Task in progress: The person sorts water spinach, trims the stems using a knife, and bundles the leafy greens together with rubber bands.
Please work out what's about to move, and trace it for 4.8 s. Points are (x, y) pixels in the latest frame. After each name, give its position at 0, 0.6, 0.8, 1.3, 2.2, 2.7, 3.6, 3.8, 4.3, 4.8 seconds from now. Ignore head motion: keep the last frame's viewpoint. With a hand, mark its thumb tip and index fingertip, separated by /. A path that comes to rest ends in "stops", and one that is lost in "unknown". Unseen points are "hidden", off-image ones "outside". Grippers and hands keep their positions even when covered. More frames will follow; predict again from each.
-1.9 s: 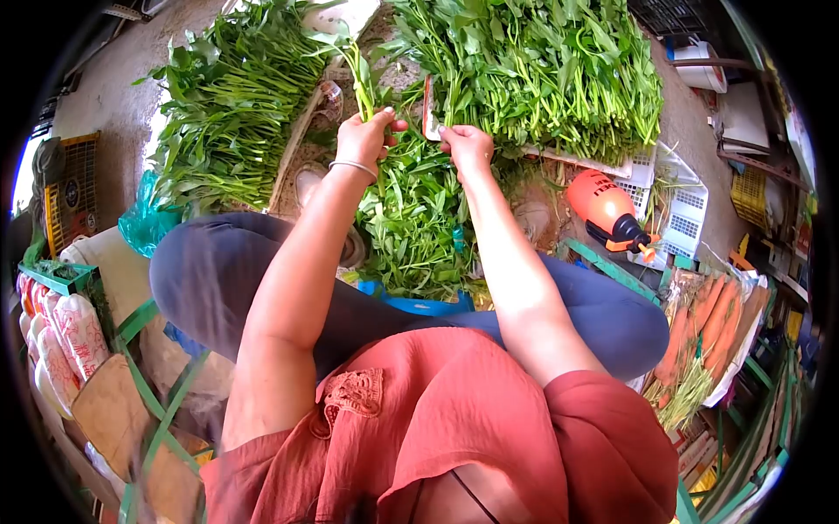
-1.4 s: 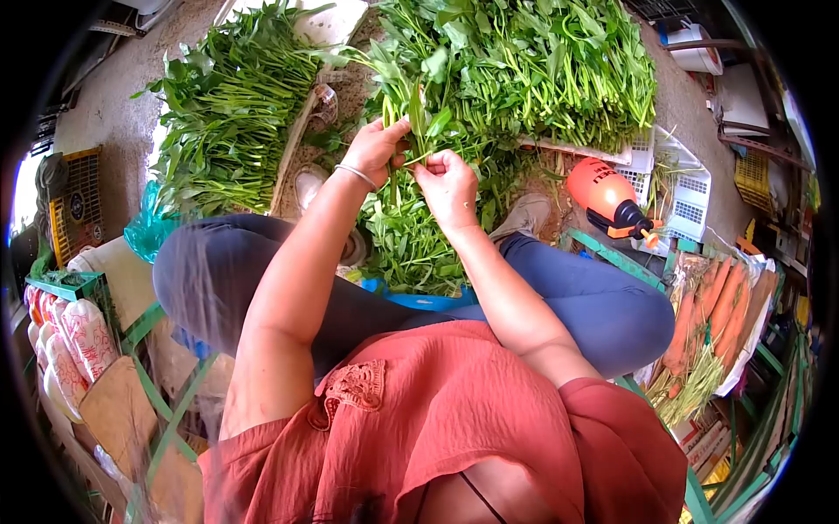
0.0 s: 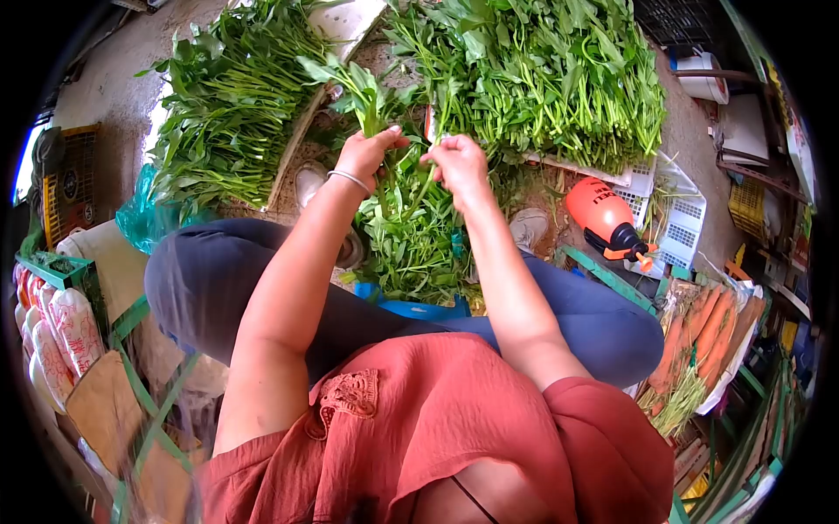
bunch of water spinach: (363, 100) (357, 105) (326, 109) (317, 104) (335, 103) (328, 99) (402, 122) (406, 123) stops
left hand: (400, 129)/(400, 136) (386, 137)/(388, 136) (359, 125)/(360, 124) (355, 120)/(356, 121) (381, 127)/(372, 125) (374, 120)/(374, 120) (431, 137)/(433, 135) (428, 140)/(431, 136) (433, 154)/(436, 151) (430, 159)/(431, 153)
right hand: (431, 152)/(436, 146) (394, 172)/(398, 186) (416, 129)/(416, 131) (408, 96)/(410, 98) (438, 148)/(449, 136) (453, 102)/(462, 102) (453, 153)/(451, 149) (441, 158)/(443, 160) (448, 114)/(465, 114) (513, 120)/(525, 131)

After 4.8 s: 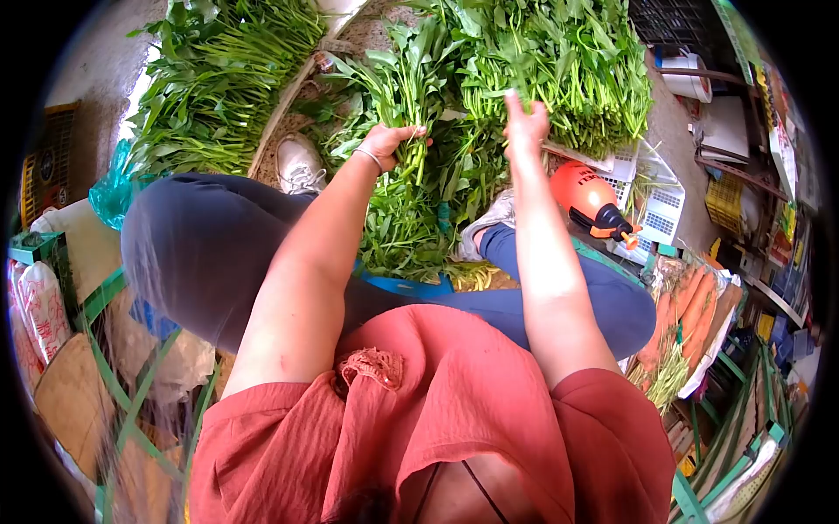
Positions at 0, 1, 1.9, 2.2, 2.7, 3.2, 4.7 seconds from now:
left hand: (423, 129)/(424, 124) (421, 130)/(420, 119) (417, 126)/(415, 121) (417, 127)/(415, 118) (407, 117)/(412, 115) stops
right hand: (508, 95)/(518, 108) (439, 105)/(451, 109) (459, 95)/(475, 96) (420, 108)/(429, 89) (470, 123)/(484, 115) (461, 102)/(458, 116) (384, 116)/(424, 118)

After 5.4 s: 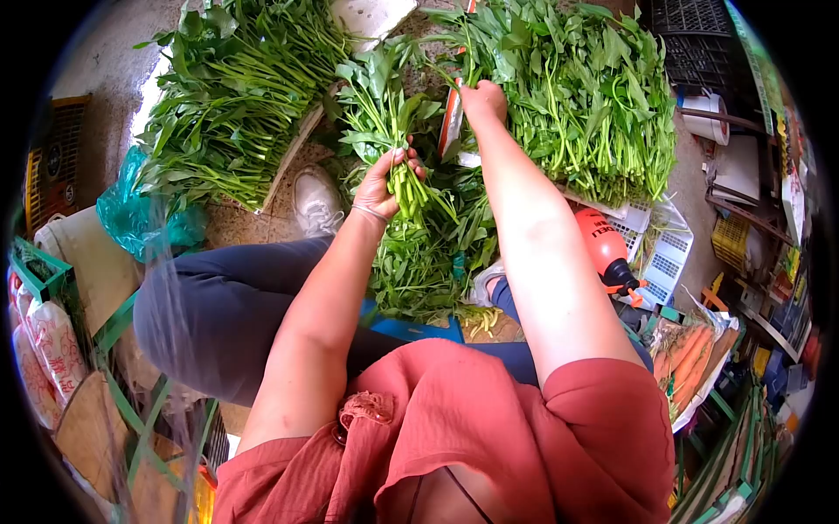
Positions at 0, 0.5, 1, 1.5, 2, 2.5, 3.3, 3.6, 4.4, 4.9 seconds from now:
bunch of water spinach: (387, 123) (393, 142) (397, 138) (419, 145) (425, 149) (424, 159) (461, 181) (460, 162) (470, 162) (541, 154)
left hand: (398, 150)/(407, 142) (422, 164)/(433, 163) (420, 155)/(427, 152) (443, 169)/(456, 170) (440, 154)/(460, 149) (458, 184)/(480, 164) (482, 215)/(512, 200) (489, 193)/(499, 190) (503, 202)/(510, 192) (475, 241)/(492, 193)
right hand: (462, 88)/(471, 95) (440, 180)/(441, 180) (457, 131)/(467, 131) (474, 199)/(468, 183) (509, 205)/(493, 198) (502, 212)/(499, 196) (482, 232)/(489, 224) (498, 248)/(505, 246) (531, 210)/(518, 188) (507, 191)/(537, 166)

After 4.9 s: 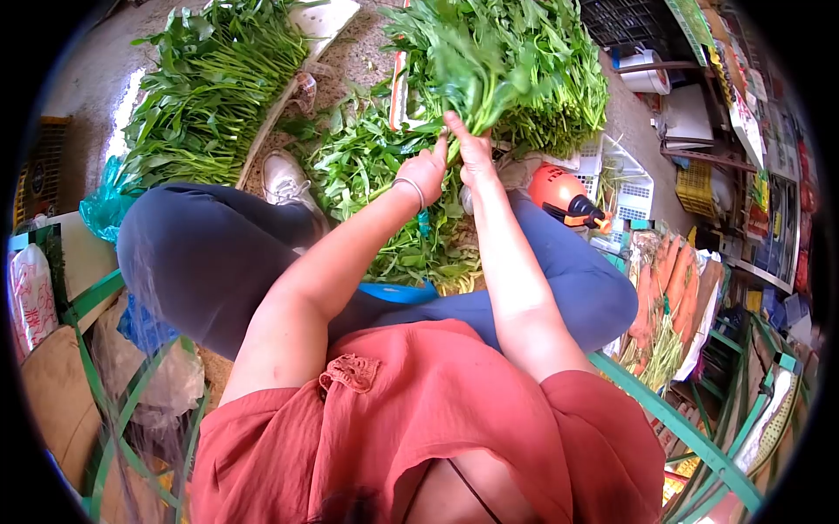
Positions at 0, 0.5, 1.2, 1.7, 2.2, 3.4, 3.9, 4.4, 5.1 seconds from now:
bunch of water spinach: (475, 92) (510, 124) (377, 98) (390, 102) (406, 102) (368, 95) (376, 100) (393, 109) (386, 111)
leafy water spinach stalk: hidden hidden hidden hidden hidden (496, 77) (490, 80) (434, 109) hidden
left hand: (432, 182)/(439, 136) (445, 177)/(435, 132) (401, 114)/(411, 103) (418, 118)/(426, 113) (431, 127)/(442, 130) (392, 109)/(402, 107) (410, 115)/(418, 115) (424, 133)/(427, 134) (423, 127)/(424, 128)
right hand: (449, 118)/(475, 108) (479, 128)/(471, 121) (500, 91)/(505, 91) (519, 89)/(515, 91) (442, 136)/(433, 135) (479, 99)/(490, 97) (493, 111)/(483, 109) (432, 150)/(436, 149) (437, 137)/(440, 136)

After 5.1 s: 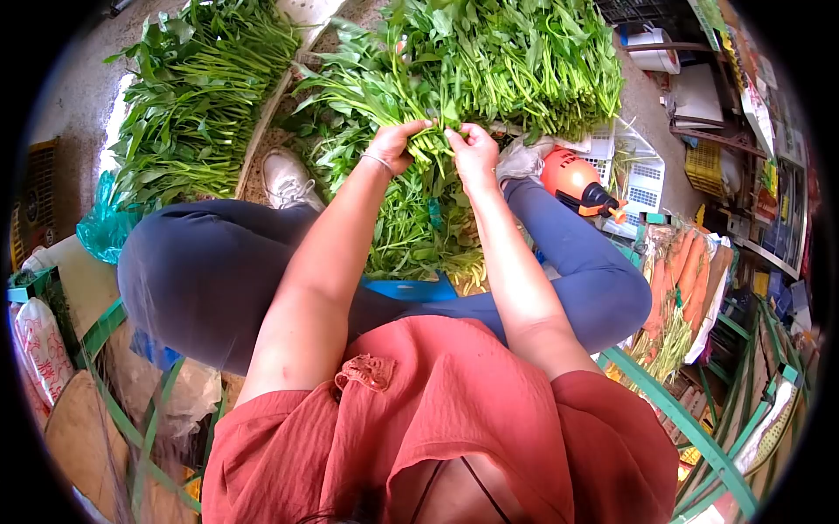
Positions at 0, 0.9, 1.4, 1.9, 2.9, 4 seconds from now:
bunch of water spinach: (391, 103) (400, 101) (380, 99) (389, 99) (389, 93) (399, 80)
left hand: (431, 120)/(433, 120) (429, 120)/(441, 124) (416, 112)/(426, 113) (422, 119)/(435, 119) (413, 123)/(422, 120) (427, 115)/(441, 114)
right hand: (447, 129)/(450, 128) (451, 111)/(444, 117) (460, 162)/(471, 166) (446, 128)/(440, 129) (497, 94)/(498, 97) (693, 88)/(692, 82)

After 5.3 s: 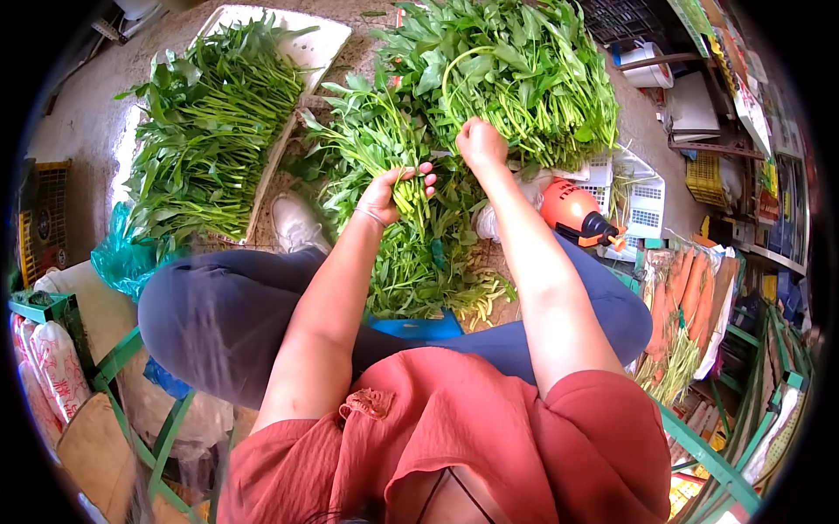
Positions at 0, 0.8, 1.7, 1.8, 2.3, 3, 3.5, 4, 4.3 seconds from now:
bunch of water spinach: (383, 144) (378, 153) (409, 143) (414, 146) (401, 144) (413, 156) (396, 137) (393, 137) (403, 131)
long curved water spinach stalk: (450, 68) (389, 118) (425, 107) (432, 108) (428, 112) hidden hidden hidden hidden
left hand: (410, 168)/(425, 165) (412, 162)/(420, 163) (449, 180)/(448, 179) (448, 180)/(447, 182) (441, 180)/(443, 181) (441, 199)/(446, 188) (419, 168)/(427, 168) (417, 156)/(420, 155) (422, 151)/(432, 147)
right hand: (464, 133)/(468, 131) (420, 181)/(428, 178) (476, 217)/(476, 217) (476, 220)/(474, 217) (481, 198)/(483, 196) (456, 155)/(463, 164) (483, 118)/(485, 124) (626, 132)/(634, 139) (619, 109)/(629, 125)

